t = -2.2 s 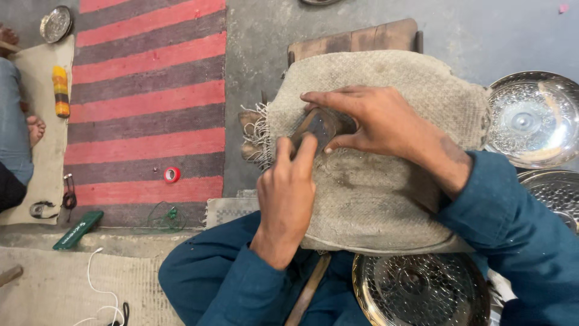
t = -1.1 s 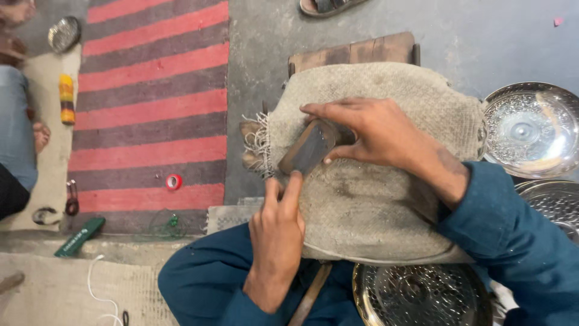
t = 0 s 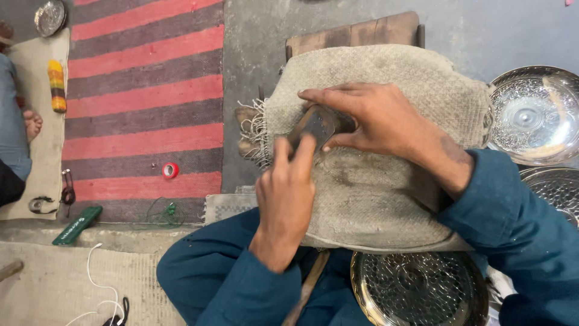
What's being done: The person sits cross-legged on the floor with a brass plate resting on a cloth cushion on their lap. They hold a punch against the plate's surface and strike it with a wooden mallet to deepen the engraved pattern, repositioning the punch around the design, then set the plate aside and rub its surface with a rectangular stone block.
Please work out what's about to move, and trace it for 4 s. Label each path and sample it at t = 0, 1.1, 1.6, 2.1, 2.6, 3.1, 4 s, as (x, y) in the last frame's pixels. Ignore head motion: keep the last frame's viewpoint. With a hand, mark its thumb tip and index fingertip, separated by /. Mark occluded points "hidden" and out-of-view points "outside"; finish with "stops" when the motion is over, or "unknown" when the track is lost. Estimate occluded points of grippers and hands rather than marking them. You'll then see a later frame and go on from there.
left hand: (296, 179)/(303, 152) (296, 177)/(303, 148) (297, 175)/(304, 146) (300, 166)/(307, 143) (297, 173)/(302, 143) stops

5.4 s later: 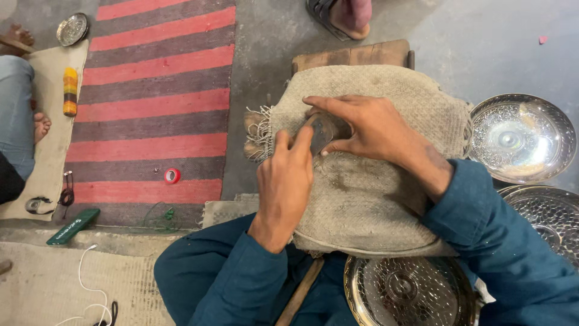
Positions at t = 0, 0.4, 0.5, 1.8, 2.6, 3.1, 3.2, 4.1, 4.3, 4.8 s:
rectangular dark stone block: (312, 137) (308, 145) (307, 145) (310, 141) (303, 147) (311, 140) (304, 146) (309, 141) (310, 140) (301, 145)
small steel punch: hidden hidden hidden (296, 153) (278, 184) (298, 154) (281, 182) (293, 159) (297, 155) (281, 178)
left hand: (307, 147)/(307, 130) (290, 181)/(294, 163) (289, 184)/(291, 167) (294, 177)/(306, 152) (286, 184)/(297, 153) (294, 179)/(303, 151) (290, 182)/(299, 151) (292, 179)/(301, 151) (296, 176)/(302, 150) (290, 176)/(301, 145)

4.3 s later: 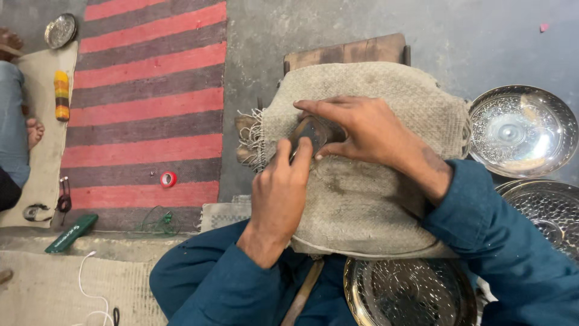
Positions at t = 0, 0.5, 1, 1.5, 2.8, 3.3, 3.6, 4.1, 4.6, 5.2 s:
rectangular dark stone block: (306, 139) (297, 145) (305, 139) (301, 144) (305, 140) (298, 146) (299, 146) (305, 140) (298, 146) (295, 149)
small steel punch: (293, 156) (278, 180) (292, 156) (285, 170) (291, 159) (277, 180) (278, 182) (294, 154) (281, 176) (277, 180)
left hand: (292, 177)/(297, 151) (287, 177)/(297, 146) (293, 178)/(299, 149) (291, 177)/(299, 148) (289, 179)/(296, 149) (285, 181)/(292, 150) (285, 183)/(291, 151) (294, 176)/(298, 149) (288, 182)/(293, 153) (280, 188)/(288, 155)

